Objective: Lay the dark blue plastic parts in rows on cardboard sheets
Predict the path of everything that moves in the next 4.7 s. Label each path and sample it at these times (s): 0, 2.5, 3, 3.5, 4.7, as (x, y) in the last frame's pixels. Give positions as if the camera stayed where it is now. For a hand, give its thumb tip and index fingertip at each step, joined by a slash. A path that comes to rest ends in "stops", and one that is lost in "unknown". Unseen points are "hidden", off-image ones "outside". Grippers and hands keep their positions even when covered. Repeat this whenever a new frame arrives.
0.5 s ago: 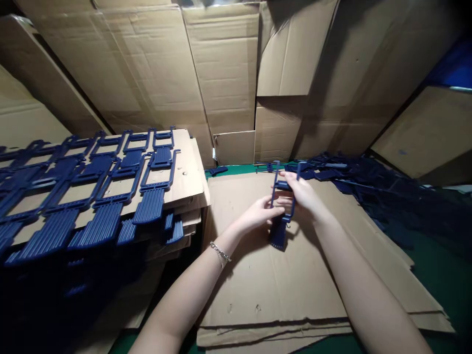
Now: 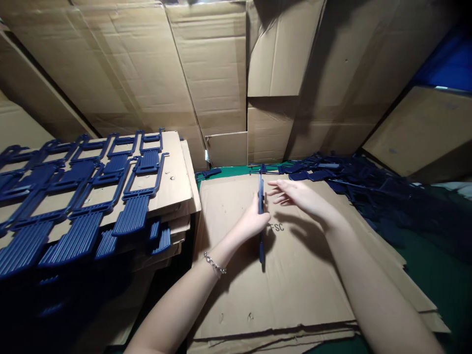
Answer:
bunch of dark blue plastic parts: hidden (250, 217) (237, 205) (231, 210) (239, 209)
right hand: (278, 178)/(271, 182) (259, 199)/(252, 196) (310, 167)/(321, 164) (318, 171)/(327, 170) (265, 182)/(264, 186)

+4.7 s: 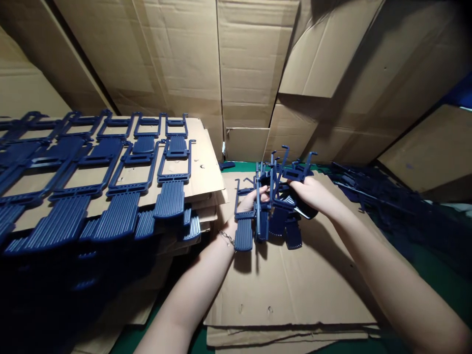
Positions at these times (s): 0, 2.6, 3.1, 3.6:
bunch of dark blue plastic parts: (260, 205) hidden hidden (161, 173)
dark blue plastic part: hidden (296, 167) (242, 207) hidden
right hand: (290, 181)/(285, 185) (302, 181)/(302, 171) (246, 233)/(245, 223) (277, 198)/(257, 197)

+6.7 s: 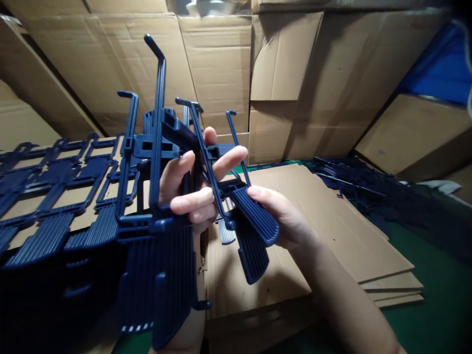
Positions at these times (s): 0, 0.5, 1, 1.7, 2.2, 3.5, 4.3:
bunch of dark blue plastic parts: (173, 202) (183, 198) (169, 192) (162, 198) (171, 203) (201, 197) (129, 178)
dark blue plastic part: (232, 192) (240, 187) (258, 172) (268, 200) (254, 199) (257, 205) (257, 205)
dark blue plastic part: hidden hidden hidden hidden hidden (281, 171) (286, 211)
left hand: (191, 150)/(213, 131) (208, 152)/(220, 137) (187, 144)/(202, 128) (167, 150)/(172, 131) (195, 150)/(200, 135) (244, 181)/(238, 211) (168, 151)/(177, 127)
right hand: (244, 189)/(225, 195) (244, 226)/(253, 158) (269, 203)/(290, 134) (272, 210)/(270, 207) (260, 210)/(253, 207) (292, 163)/(284, 144) (293, 207)/(291, 209)

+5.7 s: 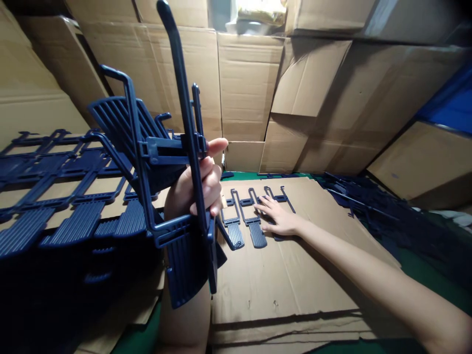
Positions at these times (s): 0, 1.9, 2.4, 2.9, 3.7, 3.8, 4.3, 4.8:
bunch of dark blue plastic parts: (168, 182) (248, 196) (277, 196) (279, 202) (275, 260) (275, 263) (277, 254) (248, 220)
dark blue plastic part: hidden hidden hidden hidden hidden (325, 302) (336, 293) (358, 219)
left hand: (215, 161)/(228, 146) (258, 172)/(266, 177) (279, 189)/(283, 180) (277, 194)/(289, 179) (308, 245)/(302, 250) (306, 241)/(300, 242) (309, 241)/(307, 241) (282, 192)/(284, 191)

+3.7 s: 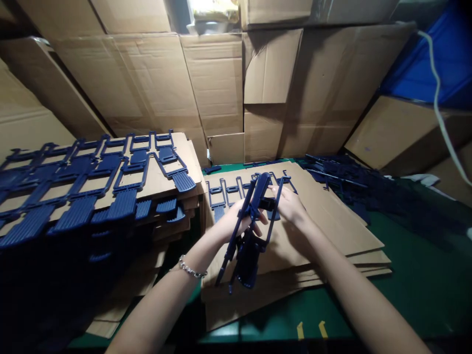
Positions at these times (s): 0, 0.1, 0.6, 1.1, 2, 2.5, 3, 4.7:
bunch of dark blue plastic parts: (251, 231) (250, 234) (252, 227) (221, 199) (225, 194) (226, 194) (225, 196) (238, 184)
dark blue plastic part: hidden (261, 240) (271, 234) (313, 187) (303, 182) stops
left hand: (269, 211)/(268, 217) (270, 210)/(270, 214) (275, 211)/(278, 213) (243, 171)/(251, 172) (245, 171)/(251, 169) (246, 173)/(253, 171) (246, 172)/(255, 172) (247, 167)/(254, 162)
right hand: (273, 188)/(267, 189) (284, 188)/(267, 195) (273, 212)/(273, 216) (315, 185)/(317, 190) (336, 182)/(339, 171) (334, 181)/(332, 172) (345, 174)/(342, 170) (246, 179)/(240, 164)

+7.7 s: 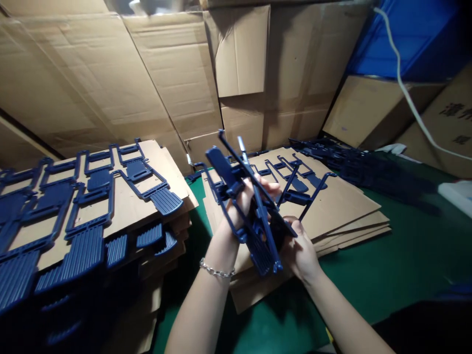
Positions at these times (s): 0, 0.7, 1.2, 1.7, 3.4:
bunch of dark blue plastic parts: (247, 206) (117, 206) (202, 198) (246, 211) (213, 214)
dark blue plastic part: (295, 206) (244, 235) hidden hidden hidden
left hand: (259, 174)/(263, 184) (145, 164)/(160, 168) (224, 165)/(235, 171) (260, 189)/(264, 180) (248, 194)/(251, 172)
right hand: (294, 219)/(281, 221) (243, 240)/(251, 238) unknown

